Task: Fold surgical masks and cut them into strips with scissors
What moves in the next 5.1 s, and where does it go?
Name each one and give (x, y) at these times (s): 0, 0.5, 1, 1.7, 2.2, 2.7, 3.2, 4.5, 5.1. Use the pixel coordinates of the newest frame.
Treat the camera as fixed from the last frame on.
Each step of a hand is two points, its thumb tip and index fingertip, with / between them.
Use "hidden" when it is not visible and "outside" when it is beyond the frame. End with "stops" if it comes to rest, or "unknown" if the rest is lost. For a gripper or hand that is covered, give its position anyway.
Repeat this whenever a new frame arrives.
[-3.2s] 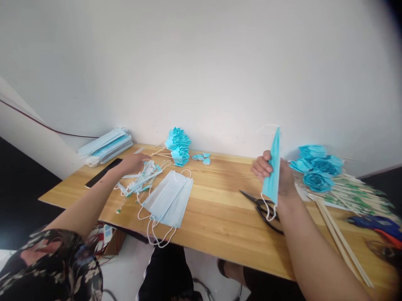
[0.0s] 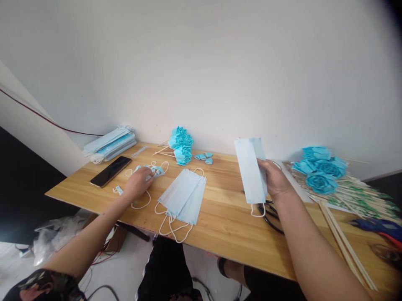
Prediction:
light blue surgical mask: (251, 171) (262, 169) (275, 167) (250, 171) (244, 170) (245, 169) (287, 162) (230, 168) (224, 173)
light blue surgical mask: (179, 193) (179, 193) (179, 193) (183, 188) (179, 186) (188, 192) (183, 188) (184, 192) (184, 192)
pile of cut mask strips and ear loops: (144, 176) (144, 182) (144, 177) (139, 184) stops
left hand: (153, 177)/(153, 177) (148, 172)/(148, 173) (153, 181)/(156, 175) (188, 198)/(179, 199) (181, 186)/(175, 193) (201, 205)/(189, 206) (188, 194)/(182, 200) (229, 165)/(222, 168) (226, 166)/(224, 167)

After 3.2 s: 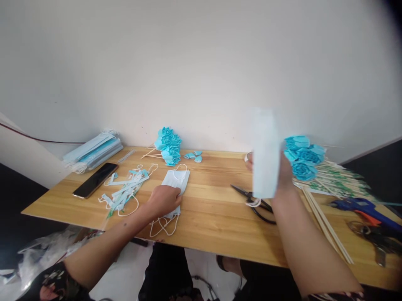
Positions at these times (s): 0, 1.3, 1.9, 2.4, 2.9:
light blue surgical mask: (266, 154) (217, 164) (212, 170) (212, 169) (216, 177)
left hand: (178, 195)/(173, 201) (215, 161)/(210, 165) (212, 162)/(212, 164) (211, 162)/(210, 164) (217, 167)/(215, 172)
right hand: (260, 142)/(253, 151) (222, 161)/(219, 163) (218, 164)/(214, 166) (221, 163)/(218, 164) (223, 160)/(221, 163)

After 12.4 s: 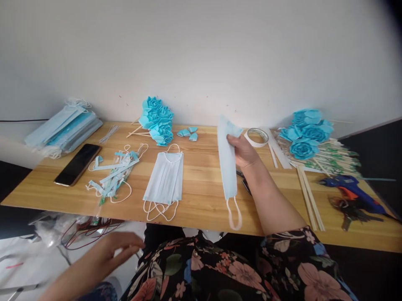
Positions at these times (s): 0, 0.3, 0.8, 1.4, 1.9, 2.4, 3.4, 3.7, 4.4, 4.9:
light blue surgical mask: (228, 158) (205, 158) (204, 154) (201, 149) (198, 143) (198, 143) (201, 155) (203, 156) stops
left hand: (141, 247)/(145, 246) (174, 154)/(174, 140) (209, 147)/(205, 149) (199, 141)/(199, 144) (191, 136)/(195, 140) (186, 134)/(193, 137) (203, 145)/(202, 147) (196, 139)/(198, 145) (192, 135)/(198, 141) (204, 147)/(204, 147)
right hand: (224, 136)/(217, 136) (205, 144)/(204, 146) (219, 129)/(217, 143) (215, 138)/(217, 150) (208, 146)/(214, 155) (210, 142)/(219, 154) (210, 145)/(215, 153) (211, 144)/(219, 153) stops

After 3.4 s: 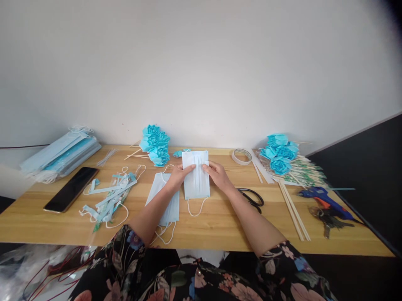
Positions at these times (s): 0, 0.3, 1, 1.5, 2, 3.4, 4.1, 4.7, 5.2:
black scissors: (248, 196) (248, 196) (248, 196) (248, 196) (248, 196) (248, 196) (240, 197) (253, 173) (229, 176)
left hand: (197, 165)/(196, 167) (191, 160)/(193, 165) (187, 157)/(192, 161) (198, 167)/(198, 166) (196, 165)/(194, 164) (200, 171)/(200, 174) (201, 172)/(198, 172) (199, 169)/(196, 169) (194, 171)/(192, 172)
right hand: (203, 165)/(208, 172) (204, 164)/(211, 172) (204, 165)/(211, 172) (205, 163)/(212, 171) (202, 165)/(210, 173) (209, 159)/(210, 160) (246, 200)/(241, 189) (246, 171)/(241, 163) (220, 178)/(213, 175)

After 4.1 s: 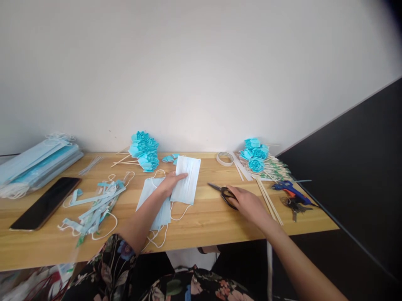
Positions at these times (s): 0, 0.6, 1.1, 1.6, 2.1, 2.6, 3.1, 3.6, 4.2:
black scissors: (226, 195) (235, 171) (215, 175) (214, 179) stops
right hand: (231, 197)/(227, 188) (229, 169)/(225, 164) (207, 178)/(201, 176) (208, 183)/(203, 184) (207, 183)/(203, 184) (205, 183)/(200, 182) (205, 182)/(199, 180) (205, 183)/(200, 182) (206, 187)/(196, 182)

